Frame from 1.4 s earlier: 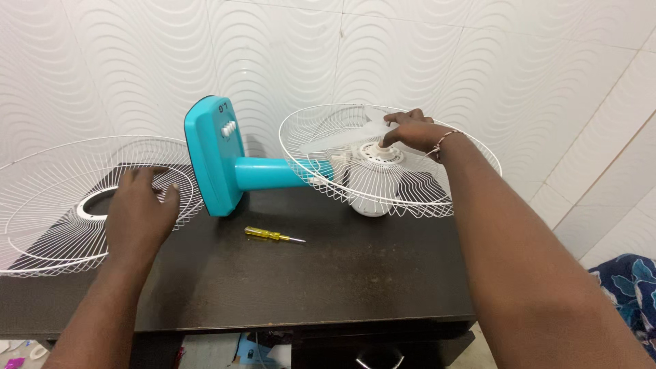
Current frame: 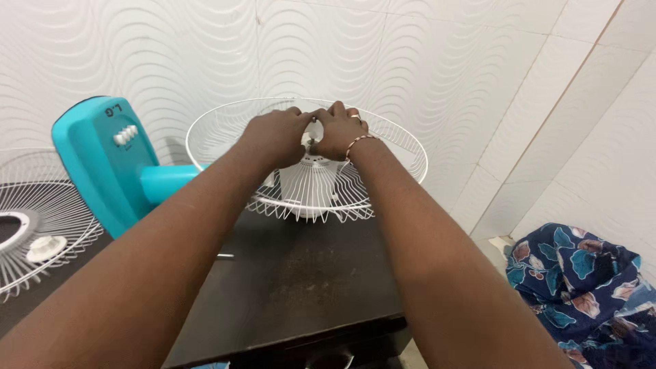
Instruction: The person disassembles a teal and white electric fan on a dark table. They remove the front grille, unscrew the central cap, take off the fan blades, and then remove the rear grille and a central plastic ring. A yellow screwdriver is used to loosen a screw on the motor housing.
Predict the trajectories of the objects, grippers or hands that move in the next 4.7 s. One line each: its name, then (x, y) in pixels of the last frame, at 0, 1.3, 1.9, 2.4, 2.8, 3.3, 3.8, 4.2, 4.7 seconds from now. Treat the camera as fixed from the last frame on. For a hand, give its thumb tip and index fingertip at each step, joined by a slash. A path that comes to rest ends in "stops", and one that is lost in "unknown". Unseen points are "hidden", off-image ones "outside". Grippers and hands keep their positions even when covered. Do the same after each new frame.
left hand: (296, 151)/(310, 120) (293, 135)/(307, 113) (290, 147)/(305, 119) (298, 117)/(278, 132) (302, 126)/(272, 129) (308, 121)/(291, 138) (310, 124)/(291, 138) (309, 122)/(288, 138) (301, 124)/(287, 137)
right hand: (310, 155)/(316, 115) (326, 145)/(317, 116) (321, 152)/(315, 117) (333, 148)/(331, 123) (319, 160)/(332, 160) (297, 204)/(301, 173) (299, 201)/(298, 170) (301, 201)/(299, 172) (309, 165)/(316, 160)

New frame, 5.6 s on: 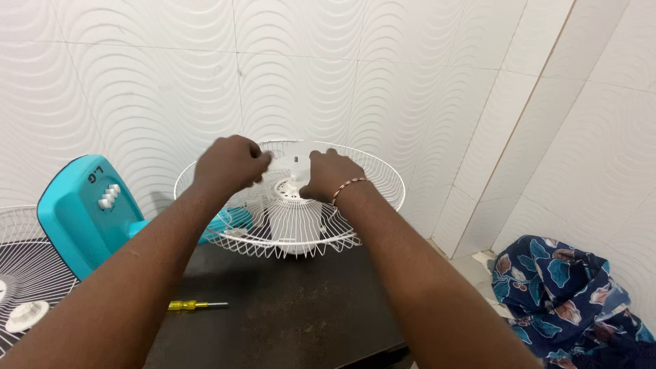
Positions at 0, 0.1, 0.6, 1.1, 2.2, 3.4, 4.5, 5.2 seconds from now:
translucent plastic fan blade: (294, 167) (294, 167) (292, 169) (290, 171) (296, 167) (284, 131) (95, 109) outside
left hand: (270, 157)/(258, 169) (258, 154)/(244, 160) (255, 182)/(233, 189) (261, 191)/(247, 201) (231, 160)/(197, 159) (201, 115)/(202, 121) outside/(35, 97) outside
right hand: (303, 197)/(317, 164) (308, 198)/(316, 165) (317, 198)/(313, 162) (322, 182)/(341, 175) (318, 168)/(330, 168) (303, 133)/(302, 127) (50, 124)/(77, 95) outside

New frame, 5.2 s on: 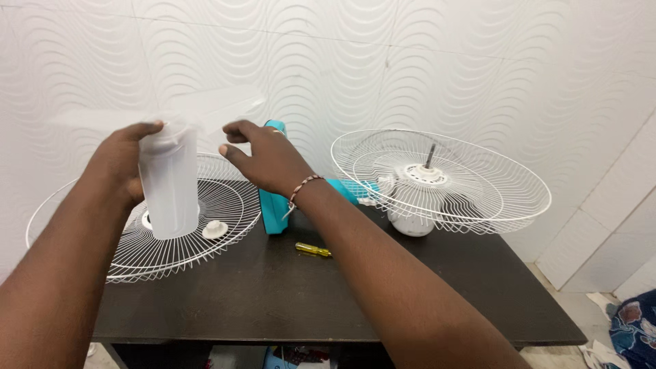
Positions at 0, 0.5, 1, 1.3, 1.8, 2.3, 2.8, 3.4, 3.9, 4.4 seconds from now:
translucent plastic fan blade: (166, 135) (171, 200) (172, 211) (175, 208) (186, 201) stops
left hand: (157, 125)/(166, 133) (166, 195)/(169, 200) (160, 203)/(153, 223) (166, 201)/(159, 223) (182, 166)/(163, 173) (329, 100)/(325, 86) (409, 161)/(395, 152) (420, 183)/(416, 157) stops
right hand: (220, 151)/(228, 131) (230, 166)/(237, 153) (230, 171)/(232, 156) (232, 169)/(236, 155) (275, 143)/(281, 135) (377, 155)/(387, 151) (416, 175)/(426, 171) (434, 177)/(433, 164) (445, 170)/(432, 163) (450, 165)/(437, 161)

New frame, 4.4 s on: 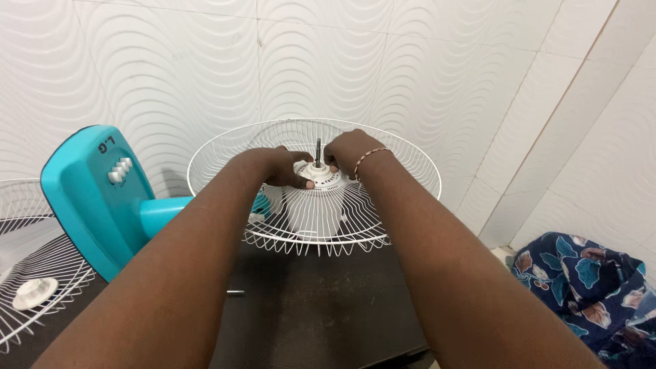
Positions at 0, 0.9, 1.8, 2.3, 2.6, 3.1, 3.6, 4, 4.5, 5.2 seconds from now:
right hand: (344, 164)/(331, 161) (338, 162)/(336, 161) (317, 187)/(337, 168) (322, 180)/(341, 169) (341, 173)/(334, 165) (319, 180)/(337, 169) (341, 168)/(340, 158) (340, 177)/(340, 170) (335, 178)/(338, 167) (334, 184)/(345, 178)

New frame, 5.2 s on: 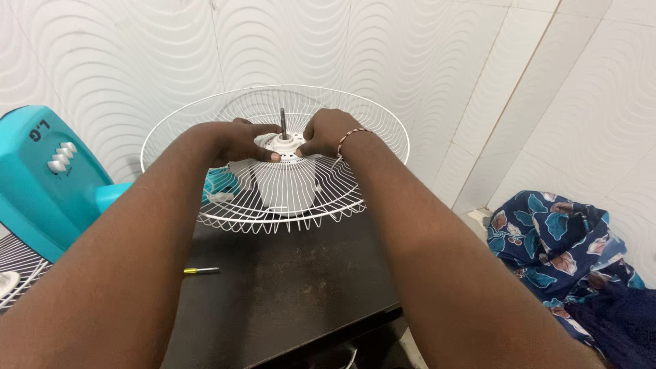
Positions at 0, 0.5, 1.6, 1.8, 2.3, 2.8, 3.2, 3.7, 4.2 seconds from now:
left hand: (281, 161)/(280, 128) (279, 157)/(278, 126) (278, 162)/(279, 130) (277, 163)/(279, 130) (279, 164)/(277, 132) (274, 163)/(267, 138) (275, 162)/(262, 144) (274, 162)/(273, 132) (276, 161)/(263, 144)
right hand: (302, 158)/(314, 152) (291, 159)/(311, 157) (295, 170)/(304, 150) (292, 171)/(297, 153) (296, 171)/(299, 151) (285, 173)/(297, 152) (284, 174)/(297, 166) (284, 165)/(301, 145) (298, 159)/(295, 153)

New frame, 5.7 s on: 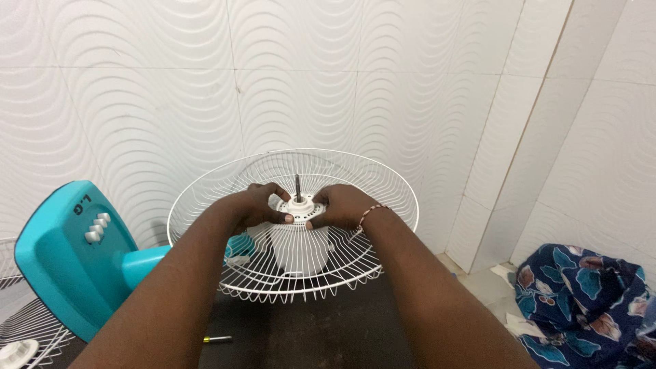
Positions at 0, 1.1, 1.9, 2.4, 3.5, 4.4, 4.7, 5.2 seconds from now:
right hand: (308, 232)/(317, 208) (304, 227)/(312, 207) (297, 230)/(315, 205) (304, 218)/(315, 206) (318, 199)/(314, 193) (314, 206)/(316, 194) (315, 201)/(320, 195) (299, 215)/(321, 196)

